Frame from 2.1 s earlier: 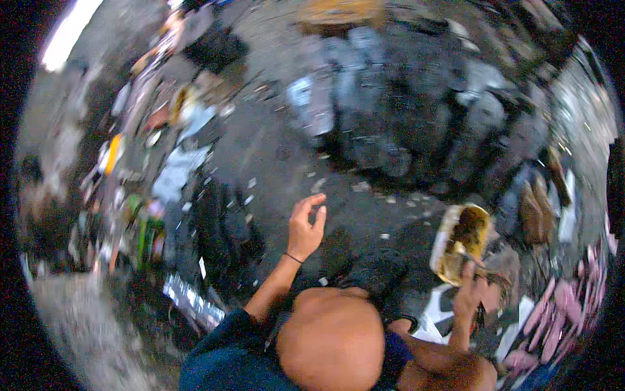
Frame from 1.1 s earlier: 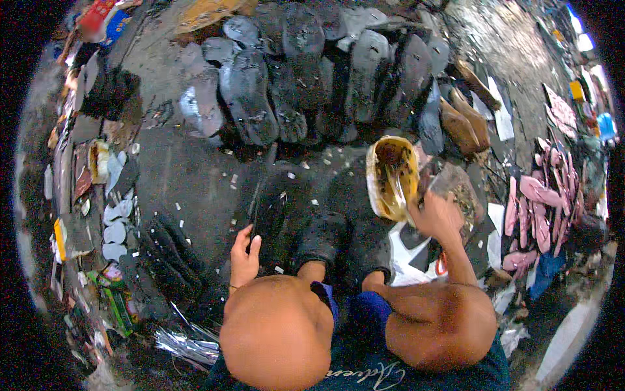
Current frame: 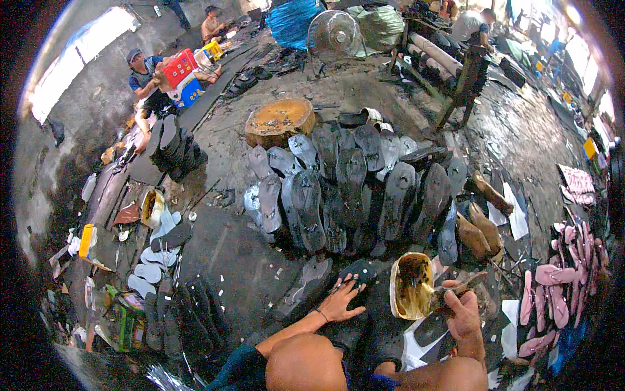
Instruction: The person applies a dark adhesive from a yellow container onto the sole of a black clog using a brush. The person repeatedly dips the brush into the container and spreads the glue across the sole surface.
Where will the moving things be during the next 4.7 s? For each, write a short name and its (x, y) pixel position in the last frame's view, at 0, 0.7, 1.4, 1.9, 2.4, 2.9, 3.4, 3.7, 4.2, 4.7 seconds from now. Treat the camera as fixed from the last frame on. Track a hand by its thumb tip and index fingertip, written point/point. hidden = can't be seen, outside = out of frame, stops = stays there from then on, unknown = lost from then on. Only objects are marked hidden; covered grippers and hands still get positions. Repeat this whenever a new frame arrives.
wooden-handled glue brush: (453, 288) (400, 225) (421, 218) (417, 272) (431, 287) (364, 287) (339, 326) (353, 307) (353, 312) (390, 303)
black flip-flop sole: (352, 288) (352, 289) (332, 282) (313, 296) (326, 266) (323, 229) (343, 238) (356, 235) (341, 244) (270, 153)
left hand: (363, 308)/(363, 284) (336, 262)/(362, 261) (323, 262)/(340, 258) (300, 296)/(313, 296) (319, 267)/(335, 270) (312, 237)/(327, 235) (327, 244)/(341, 244) (336, 249)/(349, 247) (329, 245)/(351, 244) (285, 176)/(285, 172)
right hand: (444, 294)/(443, 286) (390, 244)/(388, 235) (402, 229)/(403, 219) (410, 273)/(412, 268) (412, 299)/(412, 289) (360, 309)/(354, 296) (347, 311)/(339, 294) (361, 305)/(351, 285) (355, 313)/(350, 301) (384, 305)/(386, 300)

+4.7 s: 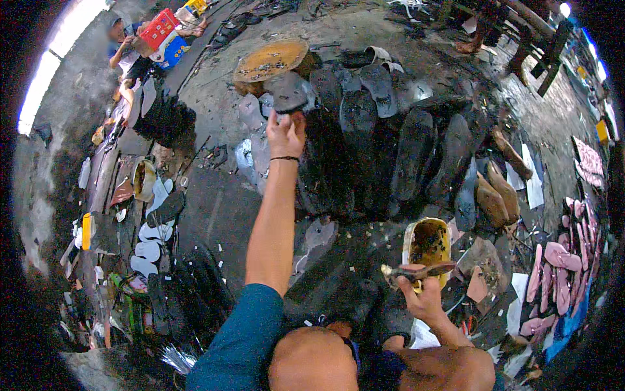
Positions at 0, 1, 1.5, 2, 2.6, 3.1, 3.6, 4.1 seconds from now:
wooden-handled glue brush: (418, 273) (456, 292) (463, 283) (475, 271) (433, 213) (459, 182) (394, 290) (454, 290)
black flip-flop sole with white streak: (314, 246) (357, 258) (367, 247) (389, 233) (397, 261) (392, 252) (347, 218) (328, 249)
left hand: (307, 120)/(307, 115) (347, 278)/(343, 266) (357, 268)/(356, 253) (392, 257)/(400, 231) (358, 233)/(366, 216) (366, 220)/(394, 215) (308, 210)/(324, 198) (316, 258)/(334, 257)
right hand: (412, 275)/(413, 268) (445, 300)/(456, 302) (452, 287)/(447, 282) (471, 265)/(464, 258) (412, 231)/(409, 215) (441, 195)/(444, 185) (392, 288)/(393, 276) (453, 290)/(458, 286)

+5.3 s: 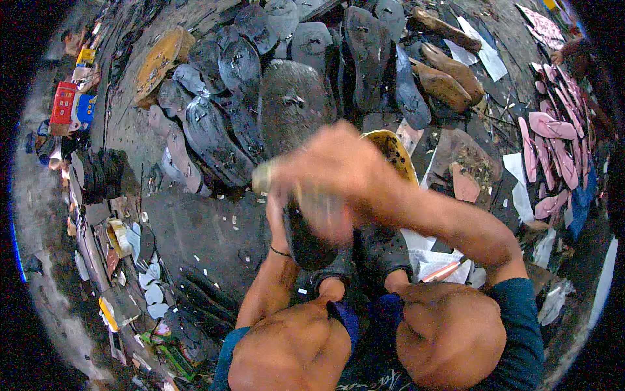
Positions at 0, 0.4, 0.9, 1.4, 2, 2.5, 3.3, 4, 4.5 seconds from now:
wooden-handled glue brush: (303, 191) (329, 263) (410, 188) (416, 172) (397, 149) (437, 204) (353, 98) (335, 123) (396, 157)
black flip-flop sole with white streak: (298, 152) (272, 133) (337, 55) stops
black flip-flop sole: hidden hidden hidden (202, 290) (265, 259) (310, 212) (291, 207) (280, 211) (278, 226)
left hand: (278, 174)/(297, 166) (263, 144)/(276, 129) (293, 174)/(303, 178) (217, 294)/(199, 301) (277, 275)/(263, 258) (332, 220)/(317, 195) (261, 187)/(294, 165) (246, 204)/(266, 176) (259, 245)/(278, 237)
right hand: (312, 202)/(280, 185) (338, 264)/(314, 245) (406, 198)/(406, 187) (393, 189)/(393, 175) (390, 158)/(400, 148) (427, 214)/(436, 213) (327, 122)/(322, 108) (326, 149)/(320, 134) (392, 164)/(394, 157)

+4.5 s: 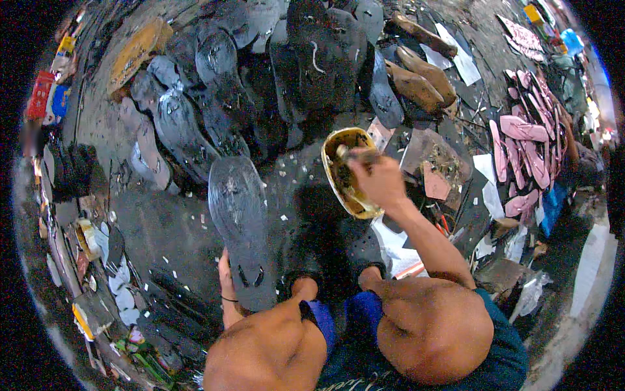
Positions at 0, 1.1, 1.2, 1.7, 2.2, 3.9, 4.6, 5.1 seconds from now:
wooden-handled glue brush: (359, 156) (309, 164) (283, 253) (280, 235) (267, 183) (421, 202) (388, 155) (405, 131)
black flip-flop sole: (243, 230) (224, 156) (215, 156) (243, 148) (244, 161) hidden (149, 81) (149, 81)
black flip-flop sole: hidden hidden hidden hidden hidden (251, 315) (274, 227) (268, 202)
left hand: (226, 249)/(244, 240) (212, 177)/(227, 167) (213, 171)/(230, 163) (219, 163)/(240, 148) (221, 188)/(237, 177) (266, 321)/(249, 307) (281, 249)/(269, 236) (252, 187)/(263, 171)
right hand: (356, 163)/(358, 156) (289, 229)/(263, 215) (287, 261)/(261, 250) (284, 258)/(249, 243) (276, 180)/(259, 172) (418, 191)/(419, 173) (372, 170)/(381, 157) (396, 140)/(384, 127)

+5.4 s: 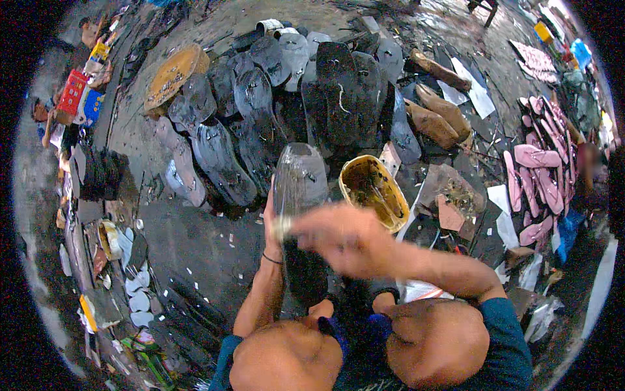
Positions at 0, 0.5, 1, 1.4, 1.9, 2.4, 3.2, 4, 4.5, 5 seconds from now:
wooden-handled glue brush: (308, 233) (302, 257) (325, 188) (321, 141) (375, 170) (406, 213) (311, 299) (308, 229) (370, 218) (388, 194)
black flip-flop sole: (302, 220) (298, 222) (283, 232) (301, 244) (278, 259) (274, 224) (278, 186) (306, 186) (172, 210) (172, 200)
left hand: (268, 187)/(301, 173) (265, 205)/(287, 187) (247, 213)/(279, 192) (272, 217)/(300, 204) (245, 259)/(266, 248) (256, 235)/(276, 227) (256, 199)/(277, 187) (269, 197)/(289, 183) (174, 228)/(177, 217) (192, 306)/(180, 308)
right hand: (318, 215)/(301, 201) (312, 241)/(306, 228) (324, 203)/(315, 190) (313, 164)/(314, 153) (363, 182)/(365, 176) (391, 238)/(388, 223) (314, 286)/(288, 279) (313, 283)/(291, 273) (354, 235)/(355, 224) (368, 207)/(370, 197)

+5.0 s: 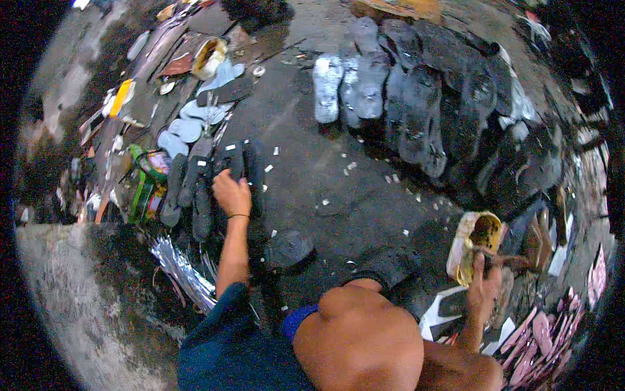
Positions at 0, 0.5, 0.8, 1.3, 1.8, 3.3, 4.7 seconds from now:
wooden-handled glue brush: (498, 259) (488, 243) (469, 305) (518, 236) (523, 216) (477, 302) (471, 270)
black flip-flop sole: (230, 168) (363, 209) (406, 228) (429, 232) (463, 231) (400, 208) (505, 198)
left hand: (242, 179)/(230, 170) (332, 238)/(340, 215) (398, 247)/(401, 221) (419, 200)/(430, 190) (429, 180)/(450, 184) (355, 202)/(369, 208) (449, 175)/(467, 194)
right hand: (483, 255)/(483, 248) (481, 242)/(487, 243) (468, 298)/(477, 293) (506, 238)/(510, 225) (506, 210)/(511, 202) (471, 302)/(471, 295) (457, 273)/(471, 248)

